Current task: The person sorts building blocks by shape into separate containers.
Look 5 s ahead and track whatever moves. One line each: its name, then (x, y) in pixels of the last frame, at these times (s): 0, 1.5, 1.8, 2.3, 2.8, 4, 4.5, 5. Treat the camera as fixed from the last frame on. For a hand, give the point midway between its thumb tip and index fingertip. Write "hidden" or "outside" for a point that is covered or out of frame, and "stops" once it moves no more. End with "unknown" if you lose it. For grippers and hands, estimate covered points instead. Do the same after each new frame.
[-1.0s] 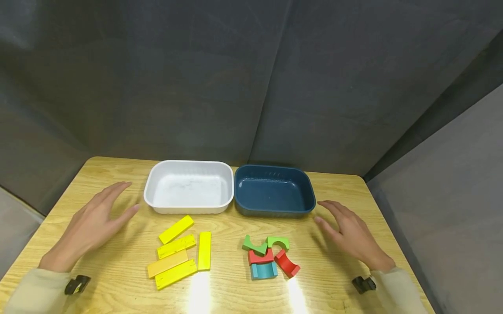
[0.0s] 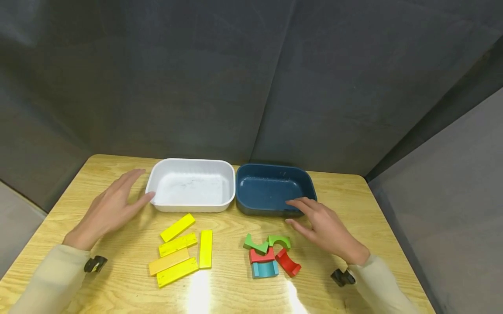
left hand: (159, 181) (172, 179) (172, 180) unknown
right hand: (293, 211) (225, 229) (218, 232) (212, 240) (211, 246) stops

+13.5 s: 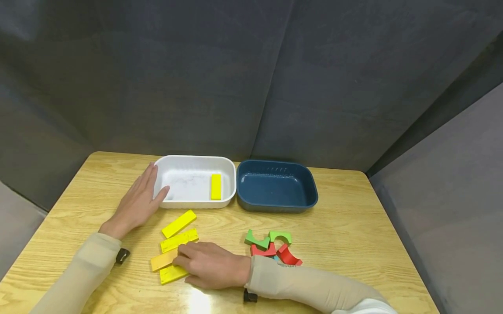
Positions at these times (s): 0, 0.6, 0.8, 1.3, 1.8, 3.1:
yellow rectangular block: (179, 270) (182, 274) (182, 275) (184, 269) (188, 259) (197, 205)
right hand: (189, 269) (191, 269) (193, 268) (195, 264) (199, 255) (207, 204)

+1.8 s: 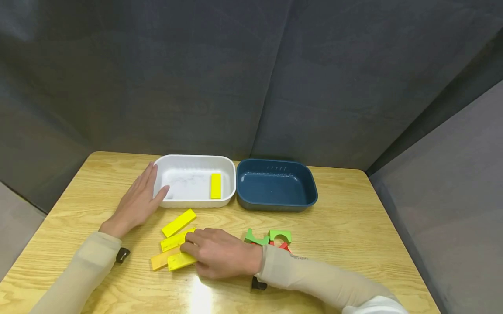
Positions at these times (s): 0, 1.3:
yellow rectangular block: (188, 258) (197, 204)
right hand: (199, 254) (206, 203)

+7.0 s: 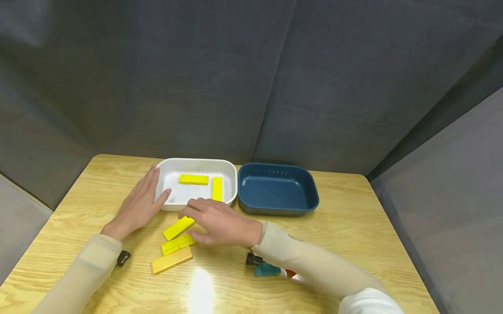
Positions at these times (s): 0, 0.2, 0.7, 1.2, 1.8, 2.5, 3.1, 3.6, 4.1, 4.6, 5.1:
light orange rectangular block: (172, 260) (172, 260) (172, 260) (172, 260) (169, 261) (172, 265) (173, 266) (175, 269) (177, 267) (181, 262) (184, 254)
right hand: (193, 223) (191, 229) (183, 249) (178, 257) (180, 260) (181, 261) (184, 262) (185, 263) (187, 261) (192, 257) (194, 249)

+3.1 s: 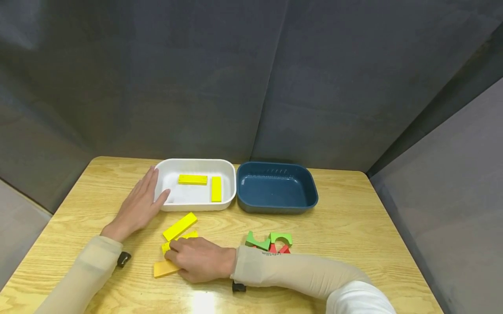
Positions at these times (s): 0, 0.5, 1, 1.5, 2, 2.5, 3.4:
light orange rectangular block: (173, 266) (175, 269) (177, 267) (181, 262) (183, 254) (188, 235) (197, 205)
right hand: (184, 262) (186, 263) (188, 261) (192, 257) (194, 249) (199, 232) (206, 204)

